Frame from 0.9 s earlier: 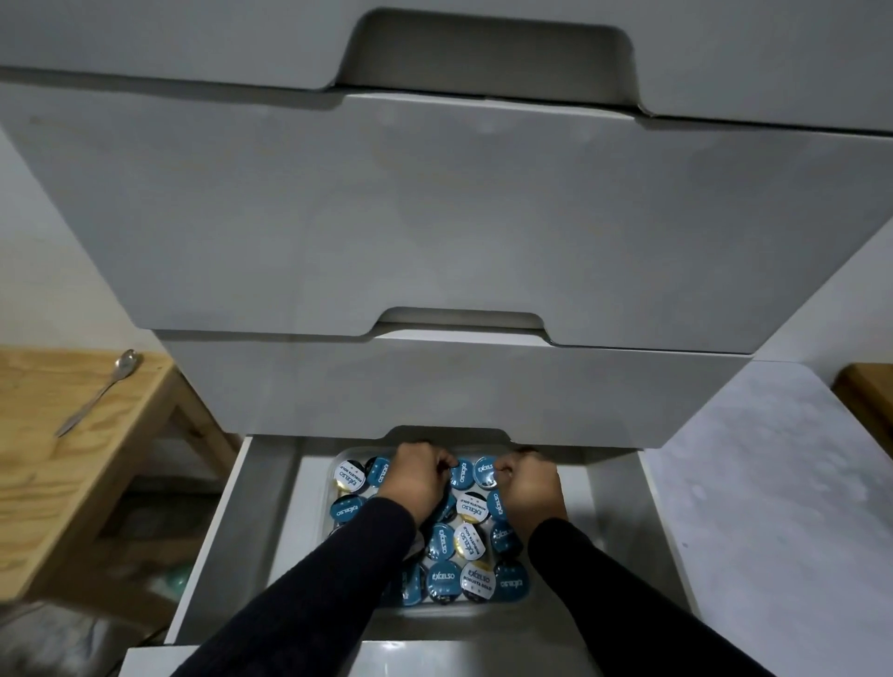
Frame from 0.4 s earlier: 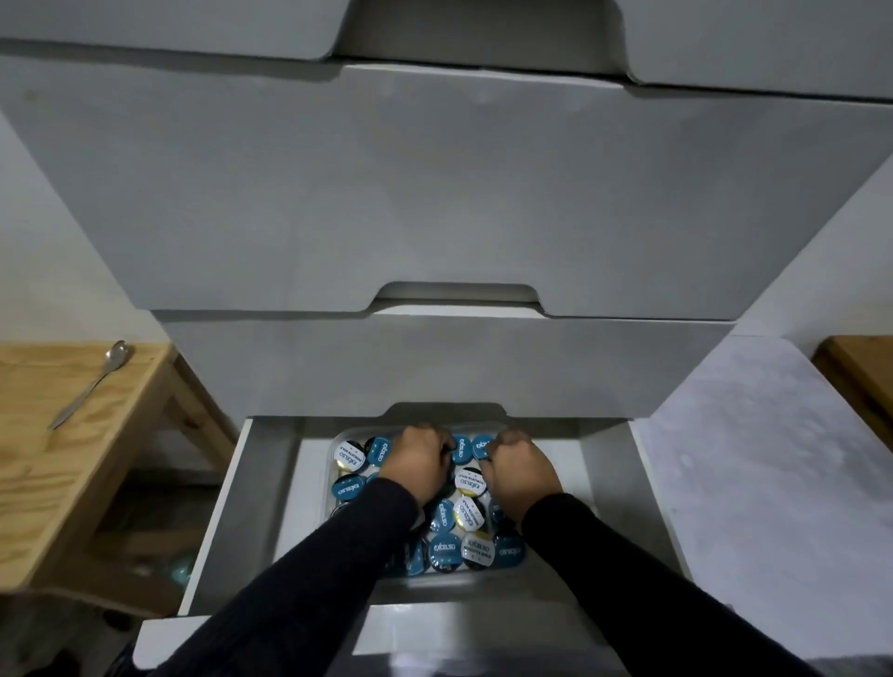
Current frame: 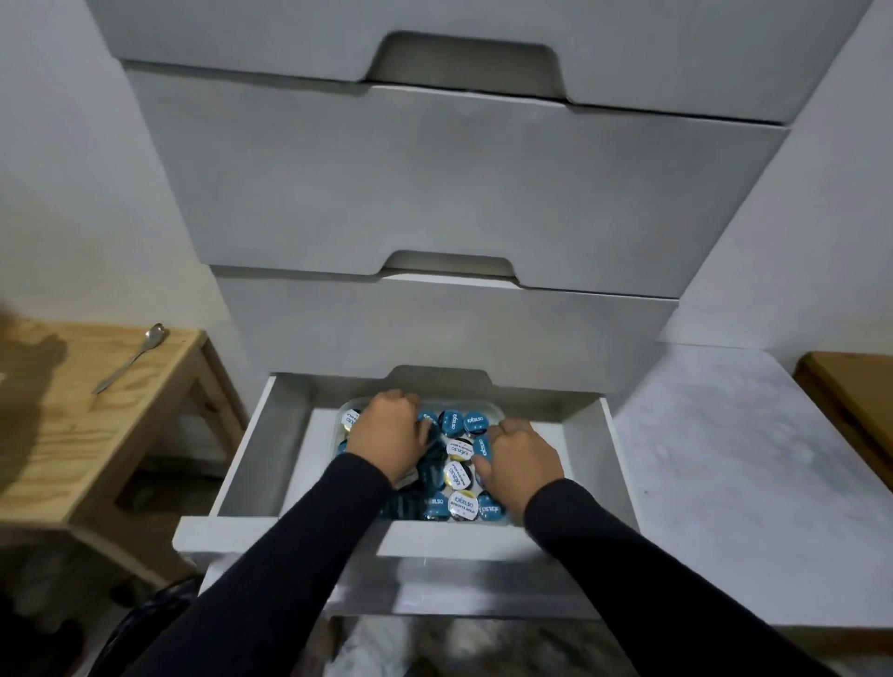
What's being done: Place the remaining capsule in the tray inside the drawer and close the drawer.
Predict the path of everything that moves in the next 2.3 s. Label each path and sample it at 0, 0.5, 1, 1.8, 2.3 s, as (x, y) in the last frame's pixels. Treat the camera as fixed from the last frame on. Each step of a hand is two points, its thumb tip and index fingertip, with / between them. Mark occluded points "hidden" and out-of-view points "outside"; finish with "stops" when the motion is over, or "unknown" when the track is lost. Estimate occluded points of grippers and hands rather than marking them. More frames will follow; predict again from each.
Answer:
white drawer with notched front: (430, 539) (430, 539) (428, 553) (434, 441) (437, 408)
left hand: (427, 409)/(419, 399) (366, 585)/(250, 548) (356, 568)/(218, 557) (377, 445)/(271, 429) (379, 399)/(287, 390)
right hand: (476, 443)/(493, 427) (520, 593)/(594, 538) (509, 582)/(628, 579) (499, 444)/(594, 452) (493, 399)/(578, 408)

